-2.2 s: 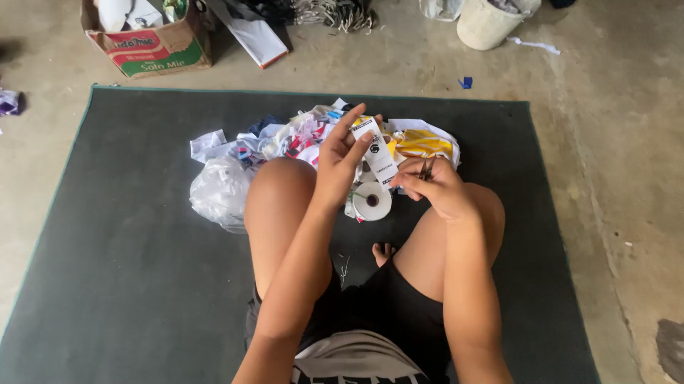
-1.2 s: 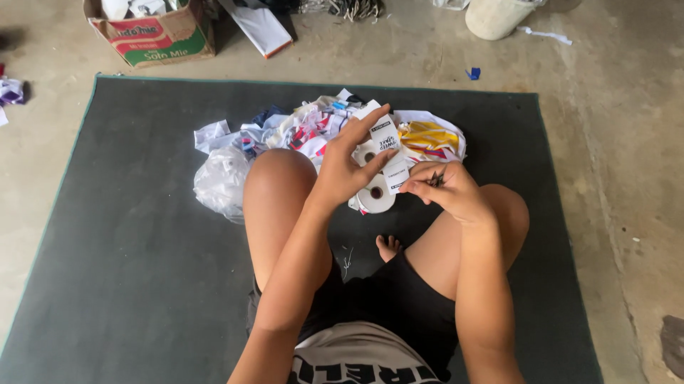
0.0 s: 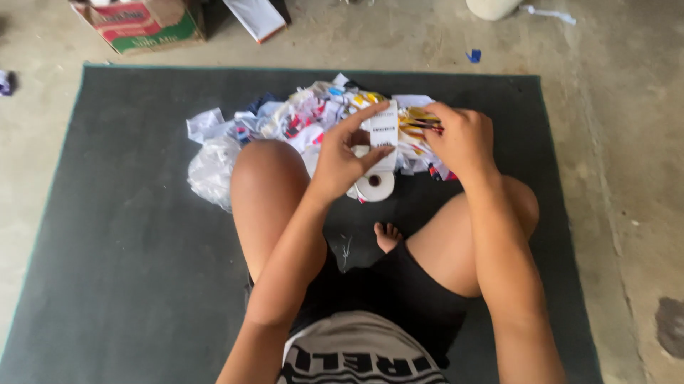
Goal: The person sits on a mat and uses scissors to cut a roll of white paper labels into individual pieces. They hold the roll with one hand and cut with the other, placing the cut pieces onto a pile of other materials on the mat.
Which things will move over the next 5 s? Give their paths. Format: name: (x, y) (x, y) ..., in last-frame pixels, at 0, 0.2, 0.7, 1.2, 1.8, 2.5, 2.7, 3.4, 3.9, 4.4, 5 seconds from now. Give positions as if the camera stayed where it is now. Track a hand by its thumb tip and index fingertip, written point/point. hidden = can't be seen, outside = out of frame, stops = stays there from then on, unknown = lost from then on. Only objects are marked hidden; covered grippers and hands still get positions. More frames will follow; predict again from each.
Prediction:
small thread snips: (427, 125) (417, 133) (412, 137) (409, 136) (410, 137) (410, 139) (410, 139) (407, 138) (407, 139) (403, 148) (416, 143)
left hand: (391, 149)/(386, 101) (393, 151)/(386, 100) (397, 150)/(395, 107) (396, 148)/(394, 108) (393, 147)/(391, 110) (393, 148)/(391, 110) (393, 149)/(391, 111) (397, 153)/(395, 108) (400, 152)/(398, 106) (398, 158)/(398, 116) (397, 156)/(396, 112)
right hand: (427, 127)/(426, 110) (417, 124)/(413, 119) (420, 132)/(411, 129) (418, 134)/(411, 134) (420, 133)/(411, 132) (419, 132)/(415, 140) (417, 133)/(415, 140) (415, 129)/(413, 136) (414, 130)/(410, 132) (412, 142)/(406, 147) (412, 140)/(414, 138)

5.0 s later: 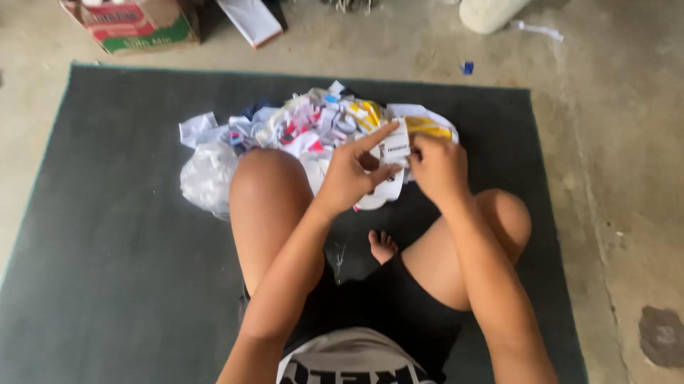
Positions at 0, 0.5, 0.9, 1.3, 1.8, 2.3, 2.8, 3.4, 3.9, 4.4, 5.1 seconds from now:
small thread snips: (414, 155) (442, 143) (457, 130) (461, 132) (441, 127) (428, 137) (442, 147) (430, 134) (406, 160) (378, 169) (397, 179)
white printed label strip: (395, 144) (400, 145) (416, 131) (416, 132) (404, 126) (394, 131) (411, 135) (400, 135) (384, 127) (353, 145) (363, 147)
cut white label piece: (389, 186) (389, 190) (398, 177) (397, 174) (373, 159) (307, 143) hidden hidden hidden hidden hidden
left hand: (396, 168)/(396, 125) (403, 173)/(405, 126) (409, 167)/(398, 112) (410, 166)/(403, 126) (378, 145)/(372, 135) (319, 137)/(315, 137) (331, 198)/(323, 185) (388, 139)/(389, 112) (379, 122)/(378, 93) (354, 150)/(343, 112) (366, 146)/(355, 105)
right hand: (410, 152)/(412, 150) (409, 146)/(407, 149) (426, 129)/(424, 129) (430, 127)/(428, 131) (414, 119)/(415, 125) (402, 130)/(404, 133) (416, 136)/(417, 138) (403, 129)/(407, 131) (382, 154)/(390, 177) (357, 167)/(360, 167) (372, 175)/(372, 176)

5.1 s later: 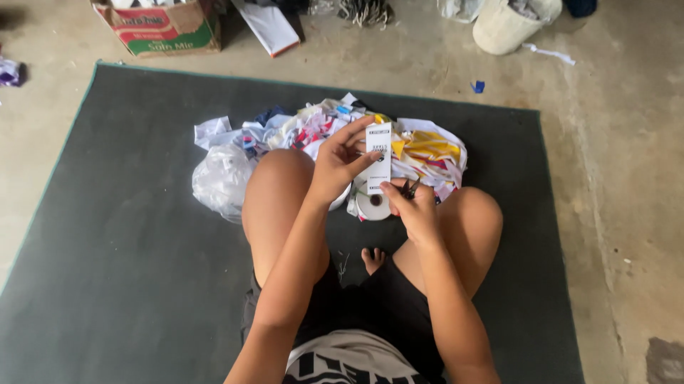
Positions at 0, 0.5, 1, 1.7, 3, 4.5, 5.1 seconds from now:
small thread snips: (408, 190) (441, 130) (443, 149) hidden hidden hidden hidden
white printed label strip: (377, 157) (371, 155) (385, 158) (394, 163) stops
left hand: (381, 156)/(373, 116) (375, 149)/(364, 119) (389, 164)/(384, 128) (397, 171)/(395, 129) (398, 171)/(398, 129) (396, 176)/(400, 141) (395, 174)/(398, 138)
right hand: (384, 185)/(384, 186) (427, 135)/(427, 133) (464, 126)/(427, 150) (429, 137)/(427, 155) (424, 138)/(424, 159) stops

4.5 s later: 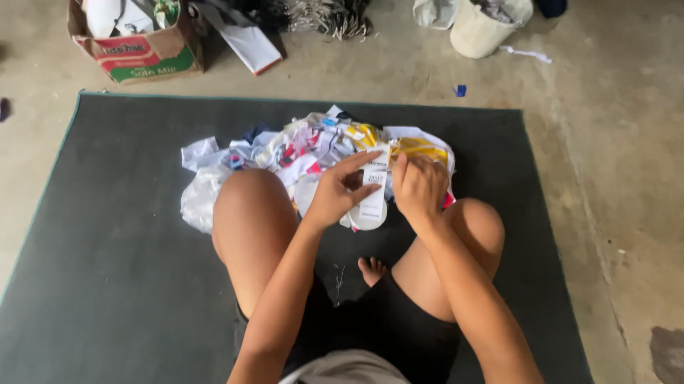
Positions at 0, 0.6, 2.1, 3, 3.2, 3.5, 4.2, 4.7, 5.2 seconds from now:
right hand: (402, 154)/(404, 170) (402, 151)/(405, 169) (390, 156)/(395, 173) (393, 154)/(397, 172) (394, 154)/(397, 172) (396, 153)/(398, 171) (394, 154)/(396, 170) (394, 154)/(397, 171) (428, 142)/(407, 171)

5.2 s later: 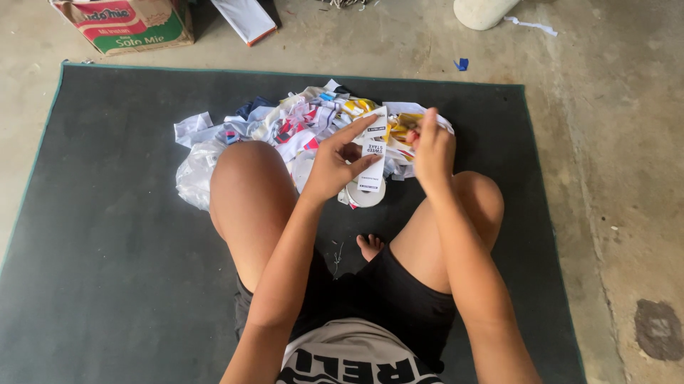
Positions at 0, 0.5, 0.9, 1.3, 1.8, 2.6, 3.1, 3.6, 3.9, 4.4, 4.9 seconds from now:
small thread snips: (416, 132) (414, 122) (420, 121) (417, 122) (397, 146) (409, 139) (425, 121) (467, 115) (474, 111) (469, 110) (441, 110)
white printed label strip: (373, 145) (379, 131) (390, 129) (387, 131) (373, 118) (348, 106) (378, 149) (418, 132) (420, 129) (411, 133) (383, 151)
cut white label piece: hidden (356, 177) (310, 163) hidden hidden hidden hidden hidden hidden hidden hidden
left hand: (376, 159)/(375, 118) (362, 161)/(359, 134) (316, 163)/(317, 160) (333, 176)/(328, 165) (376, 95)/(376, 69) (349, 103)/(352, 76) (384, 137)/(387, 100) (405, 181)/(422, 154) (404, 170)/(420, 150) (397, 155)/(413, 145) (386, 149)/(390, 110)
right hand: (431, 112)/(408, 143) (390, 123)/(397, 135) (398, 122)/(400, 129) (398, 124)/(399, 135) (374, 149)/(382, 151) (391, 151)/(385, 139) (393, 125)/(394, 130) (435, 106)/(437, 114) (441, 103)/(443, 109) (437, 107)/(438, 109) (418, 111)/(420, 110)

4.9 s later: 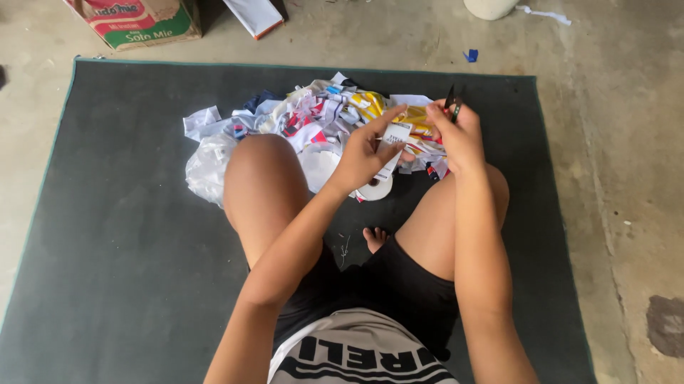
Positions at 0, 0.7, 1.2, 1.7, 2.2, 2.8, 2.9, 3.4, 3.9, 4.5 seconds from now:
small thread snips: (452, 103) (450, 129) (447, 111) (431, 112) (415, 129) (413, 135) stops
white printed label strip: (393, 145) (397, 136) (392, 137) (377, 148) (384, 151) (391, 154) stops
left hand: (397, 143)/(401, 104) (404, 133)/(413, 100) (400, 135)/(399, 116) (385, 147)/(378, 107) (390, 153)/(389, 117) (402, 158)/(404, 119) (400, 159)/(402, 120) stops
right hand: (429, 105)/(430, 104) (429, 123)/(442, 136) (436, 105)/(447, 123) (420, 102)/(431, 121) (414, 128)/(423, 128) (416, 134)/(416, 133) stops

